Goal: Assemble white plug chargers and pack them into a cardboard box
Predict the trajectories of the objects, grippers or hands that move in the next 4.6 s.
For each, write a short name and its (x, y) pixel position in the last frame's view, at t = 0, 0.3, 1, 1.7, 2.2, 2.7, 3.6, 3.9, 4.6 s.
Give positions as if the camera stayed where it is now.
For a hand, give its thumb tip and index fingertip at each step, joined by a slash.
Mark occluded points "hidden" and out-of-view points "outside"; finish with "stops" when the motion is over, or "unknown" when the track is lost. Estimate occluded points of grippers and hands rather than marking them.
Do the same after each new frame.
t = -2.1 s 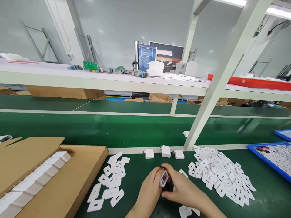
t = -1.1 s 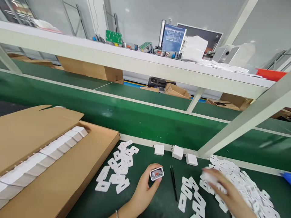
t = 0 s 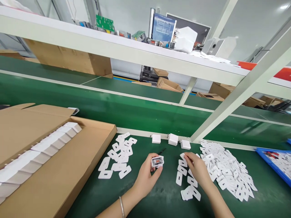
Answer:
white plug charger: (158, 161) (158, 162) (160, 165) (160, 165) (155, 156) (145, 152) stops
white plug charger: hidden hidden hidden hidden (160, 163) (159, 160) (152, 158) (150, 158) (157, 160)
white slotted cover plate: (183, 156) (163, 164) (160, 169) (160, 169) hidden hidden hidden hidden hidden
white slotted cover plate: hidden hidden hidden hidden hidden hidden (187, 163) (181, 159) (158, 164)
left hand: (160, 164)/(160, 159) (155, 161)/(162, 160) (156, 167)/(164, 158) (156, 165)/(165, 162) (156, 159)/(158, 153) (142, 158)/(147, 143) (150, 151)/(159, 157) (146, 149)/(158, 158) (153, 154)/(156, 150)
right hand: (185, 155)/(181, 157) (163, 161)/(163, 161) (161, 162)/(157, 161) (162, 165)/(158, 162) (165, 160)/(162, 155) (160, 167)/(159, 157) (187, 165)/(185, 164) (185, 161)/(182, 162) (163, 160)/(164, 169)

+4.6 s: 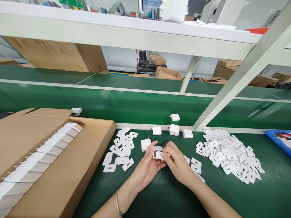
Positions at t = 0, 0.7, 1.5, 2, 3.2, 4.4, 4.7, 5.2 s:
white plug charger: (157, 152) (157, 150) (158, 154) (158, 156) (158, 155) (147, 143) (145, 142) (145, 142)
white plug charger: (77, 111) (77, 111) (77, 111) (77, 111) (77, 111) (172, 118) (164, 127) (164, 160)
left hand: (153, 146)/(157, 141) (150, 146)/(155, 143) (153, 153)/(158, 147) (156, 153)/(162, 149) (155, 152)/(163, 150) (147, 147)/(149, 138) (155, 151)/(152, 140) (164, 161)/(167, 154)
right hand: (163, 152)/(165, 160) (157, 151)/(160, 144) (165, 147)/(162, 153) (163, 149)/(158, 151) (160, 153)/(158, 151) (164, 115)/(165, 113) (167, 131)/(161, 123) (179, 176)/(178, 157)

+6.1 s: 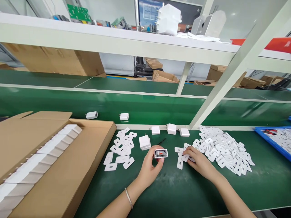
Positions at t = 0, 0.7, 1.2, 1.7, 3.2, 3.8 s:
white plug charger: (161, 153) (162, 155) (158, 154) (162, 153) (161, 154) (144, 137)
white plug charger: (92, 115) (92, 115) (92, 115) (92, 115) (92, 115) (174, 116)
white slotted cover plate: (186, 157) (172, 156) (159, 156) (161, 156) (160, 156) hidden
left hand: (162, 157)/(163, 150) (164, 158)/(166, 153) (155, 153)/(160, 150) (158, 154)/(165, 148) (161, 155)/(165, 150) (143, 141)/(146, 134)
right hand: (188, 158)/(182, 156) (172, 159)/(169, 153) (162, 154)/(161, 145) (166, 151)/(163, 148) (160, 155)/(160, 152) (171, 117)/(172, 114)

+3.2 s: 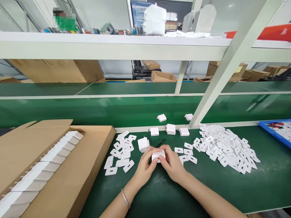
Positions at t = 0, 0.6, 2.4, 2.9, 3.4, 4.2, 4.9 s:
white plug charger: (143, 143) (143, 143) (143, 143) (143, 143) (143, 143) (145, 144) (134, 144)
white plug charger: (158, 156) (142, 139) (135, 144) (111, 147) (129, 144) (144, 140) (132, 141)
white plug charger: (161, 117) (172, 116) hidden (161, 156) stops
white slotted cover plate: (158, 157) hidden (135, 150) hidden hidden hidden hidden
left hand: (158, 157)/(163, 152) (141, 144)/(144, 136) (127, 141)/(134, 135) (104, 147)/(111, 146) (127, 142)/(131, 138) (141, 138)/(145, 138) (135, 141)/(133, 137)
right hand: (158, 157)/(158, 154) (170, 117)/(171, 114) unknown

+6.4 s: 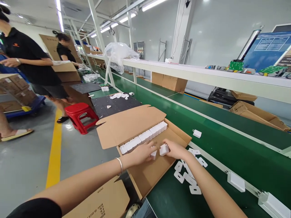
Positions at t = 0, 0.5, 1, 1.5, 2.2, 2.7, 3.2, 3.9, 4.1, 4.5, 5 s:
left hand: (151, 158)/(158, 150) (139, 159)/(140, 157) (158, 138)/(158, 131) (166, 131)/(165, 125) (170, 129)/(162, 118) (166, 125)/(163, 120) (157, 135)/(159, 131) (126, 151)/(135, 137) (128, 158)/(134, 149) (143, 192)/(152, 189) (212, 213)/(218, 206)
right hand: (167, 154)/(163, 146) (174, 133)/(169, 131) (171, 131)/(169, 122) (169, 131)/(171, 127) (170, 132)/(171, 129) (169, 132)/(170, 128) (170, 134)/(168, 126) (170, 135)/(168, 124) (171, 132)/(170, 123) (237, 189)/(227, 176) outside

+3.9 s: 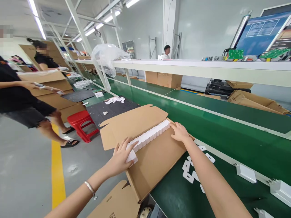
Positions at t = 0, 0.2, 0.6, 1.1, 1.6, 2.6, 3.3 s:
white plug charger: (246, 173) (246, 173) (246, 173) (246, 173) (251, 177) outside outside
left hand: (130, 157)/(138, 142) (133, 165)/(139, 155) (154, 199)/(163, 194) (229, 211)/(233, 203) (267, 188)/(259, 175) outside outside
right hand: (173, 134)/(169, 123) (174, 131)/(171, 121) (250, 182)/(238, 170) outside outside outside outside/(267, 214)

